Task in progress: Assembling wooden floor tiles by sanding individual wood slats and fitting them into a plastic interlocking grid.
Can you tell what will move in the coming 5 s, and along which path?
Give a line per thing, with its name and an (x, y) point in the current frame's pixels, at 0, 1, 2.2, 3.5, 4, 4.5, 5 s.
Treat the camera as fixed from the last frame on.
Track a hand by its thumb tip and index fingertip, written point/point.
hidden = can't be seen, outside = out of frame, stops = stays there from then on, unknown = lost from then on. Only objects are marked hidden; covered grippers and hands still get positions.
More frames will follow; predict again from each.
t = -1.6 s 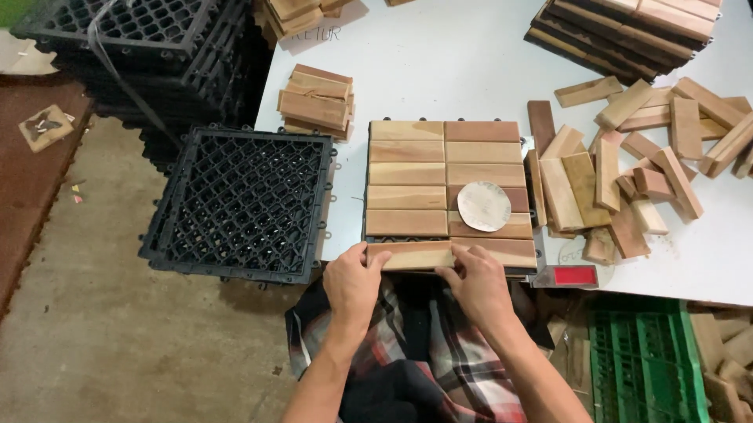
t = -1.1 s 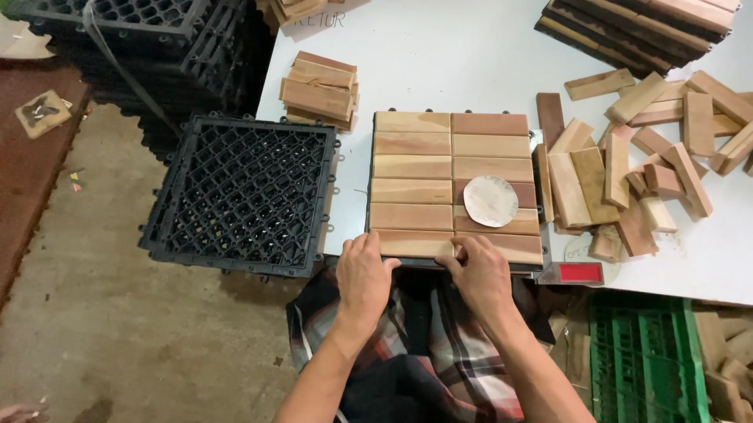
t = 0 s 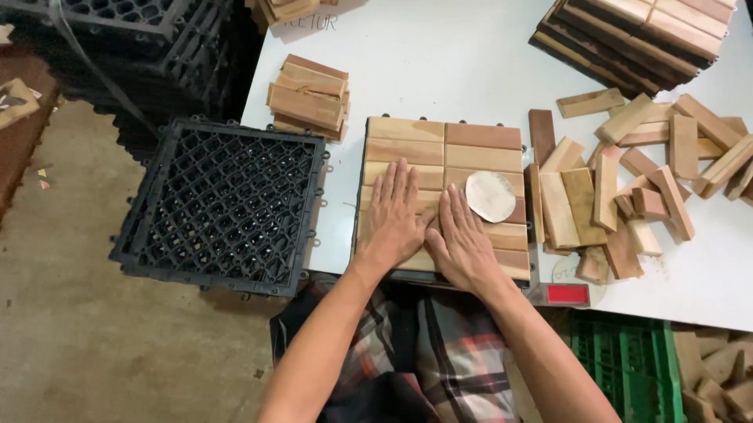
round sanding disc: (491, 196) (491, 196) (505, 187) (507, 181) (496, 180) (506, 172) (506, 172)
left hand: (437, 216)/(416, 172) (442, 311)/(432, 225) (464, 258)/(428, 202) (439, 173)/(420, 133) (413, 183)/(381, 148) (421, 202)/(399, 159) (430, 223)/(425, 180)
right hand: (426, 236)/(443, 198) (459, 314)/(472, 247) (469, 210)/(495, 178) (504, 191)/(503, 185) (484, 195)/(485, 183) (452, 226)/(454, 184) (427, 207)/(445, 170)

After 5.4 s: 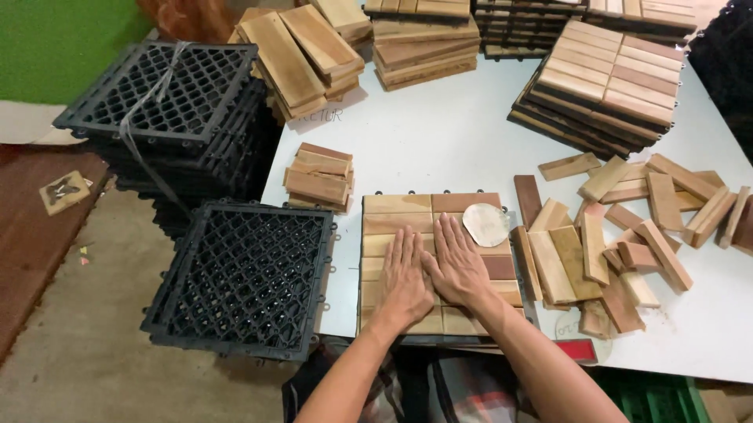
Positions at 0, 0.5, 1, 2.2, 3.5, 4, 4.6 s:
round sanding disc: (486, 224) (486, 224) (486, 224) (479, 227) (475, 240) stops
left hand: (429, 283)/(419, 237) (392, 241)/(349, 227) (430, 245)/(393, 212) (464, 327)/(438, 241) (504, 348)/(476, 284) (501, 365)/(476, 287) (501, 359)/(470, 271)
right hand: (420, 258)/(436, 225) (418, 263)/(437, 230) (450, 246)/(480, 214) (461, 241)/(479, 230) (516, 252)/(522, 226) (478, 270)/(496, 243) (521, 272)/(531, 260)

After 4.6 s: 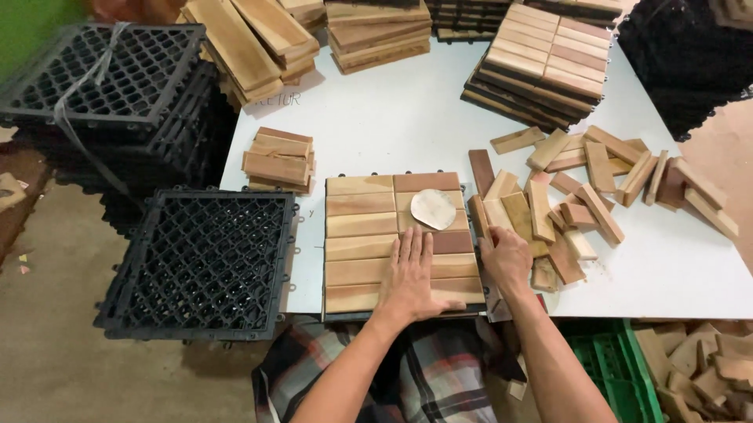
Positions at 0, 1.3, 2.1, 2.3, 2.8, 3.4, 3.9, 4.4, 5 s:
round sanding disc: (433, 209) (425, 204) (396, 235) (384, 231) (362, 218) hidden hidden hidden (417, 215)
tan wooden slat: (481, 226) (359, 249) (355, 241) (356, 236) (350, 236) (343, 237) (347, 238) (355, 247) (356, 256)
left hand: (460, 315)/(429, 237) (375, 246)/(367, 224) (382, 250)/(369, 218) (382, 245)/(370, 212) (384, 254)/(376, 218) (377, 252)/(372, 212) (378, 257)/(379, 217) (381, 258)/(380, 220) (377, 246)/(389, 232)
right hand: (478, 239)/(487, 228) (406, 221)/(424, 199) (396, 231)/(382, 240) (382, 243)/(383, 211) (348, 225)/(347, 186) (377, 164)/(372, 144) (369, 167)/(353, 174) (384, 177)/(366, 178) (429, 180)/(400, 169)

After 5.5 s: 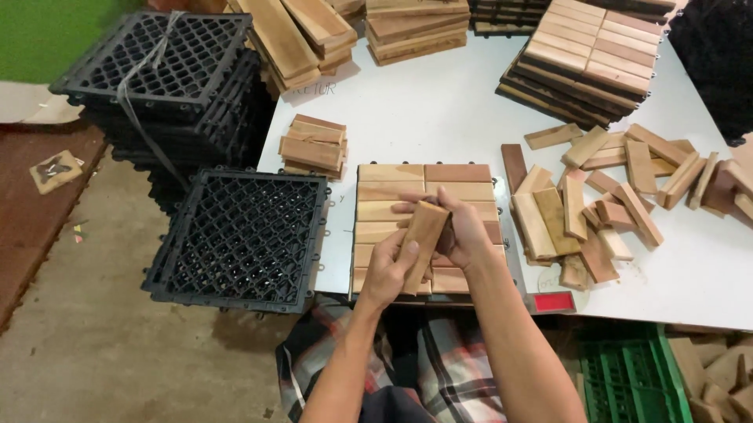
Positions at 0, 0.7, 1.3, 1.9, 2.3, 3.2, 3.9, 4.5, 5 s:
round sanding disc: (445, 231) (450, 225) (423, 241) (434, 237) (431, 241) hidden (438, 258) (441, 242) (439, 256)
tan wooden slat: (421, 246) (403, 234) (392, 227) (369, 222) (371, 228) (380, 228) (377, 233) (379, 235) (398, 239)
left hand: (423, 241)/(434, 239) (392, 216)/(404, 210) (383, 220)/(393, 215) (362, 219)/(381, 223) (358, 223)/(374, 224) (373, 220)/(395, 229) (362, 234)/(387, 235) (362, 222)/(374, 217) (380, 220)/(402, 231)
right hand: (441, 189)/(402, 194) (469, 197)/(444, 171) (442, 220)/(419, 209) (448, 216)/(423, 208) (446, 205)/(421, 195) (424, 225)/(414, 211) (459, 223)/(437, 216) (479, 211)/(446, 215) (459, 199)/(447, 214)

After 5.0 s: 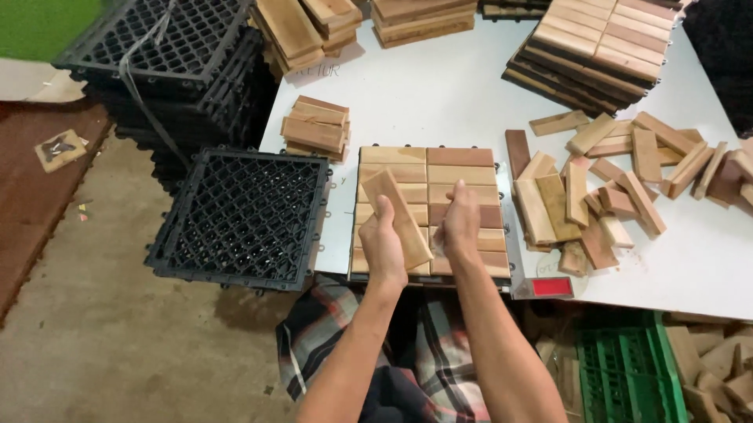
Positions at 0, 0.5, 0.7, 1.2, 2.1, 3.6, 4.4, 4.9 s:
round sanding disc: (439, 239) (462, 238) (453, 236) (457, 220) (521, 219) stops
tan wooden slat: (398, 220) (393, 202) (390, 206) (391, 201) (447, 205) (411, 168) (459, 173) (461, 227)
left hand: (380, 200)/(402, 212) (398, 192)/(404, 194) (393, 194)/(398, 194) (368, 189)/(395, 185) (423, 224)/(406, 192) (415, 215)/(409, 185) (411, 215)/(402, 184) (404, 211)/(402, 185)
right hand: (460, 182)/(448, 197) (491, 194)/(455, 201) (453, 221)/(456, 199) (461, 210)/(448, 179) (434, 231)/(466, 211) (407, 177)/(419, 156) (455, 184)/(464, 160) (457, 239)/(472, 215)

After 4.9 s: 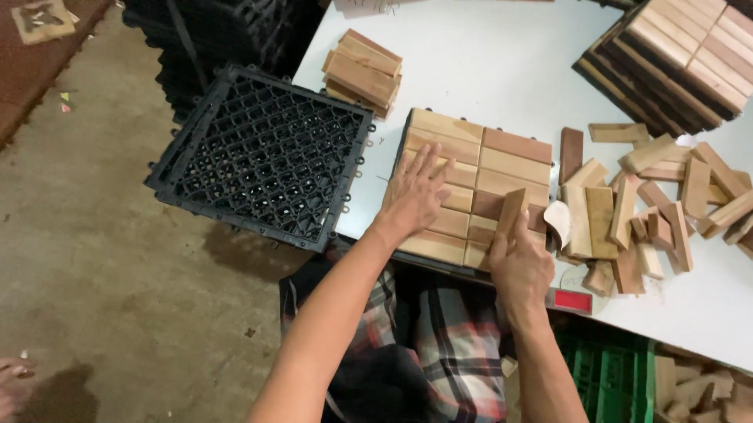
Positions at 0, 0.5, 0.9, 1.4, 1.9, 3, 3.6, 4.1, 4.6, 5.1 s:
tan wooden slat: (508, 223) (454, 215) (556, 238) (584, 220) (521, 205) (556, 204) (613, 234) stops
left hand: (450, 192)/(454, 162) (458, 200)/(442, 163) (458, 247)/(449, 188) (491, 251)/(482, 188) (493, 238)/(487, 196) (524, 243)/(541, 197) (524, 241)/(503, 189) (430, 299)/(410, 186) (438, 290)/(407, 193) (455, 297)/(470, 202)
right hand: (500, 235)/(519, 212) (455, 226)/(467, 202) (551, 250)/(576, 233) (589, 231)/(597, 222) (529, 216)/(535, 203) (540, 224)/(549, 208) (539, 245)/(554, 231) (485, 295)/(540, 235) (474, 309)/(534, 242) (472, 256)/(511, 211)

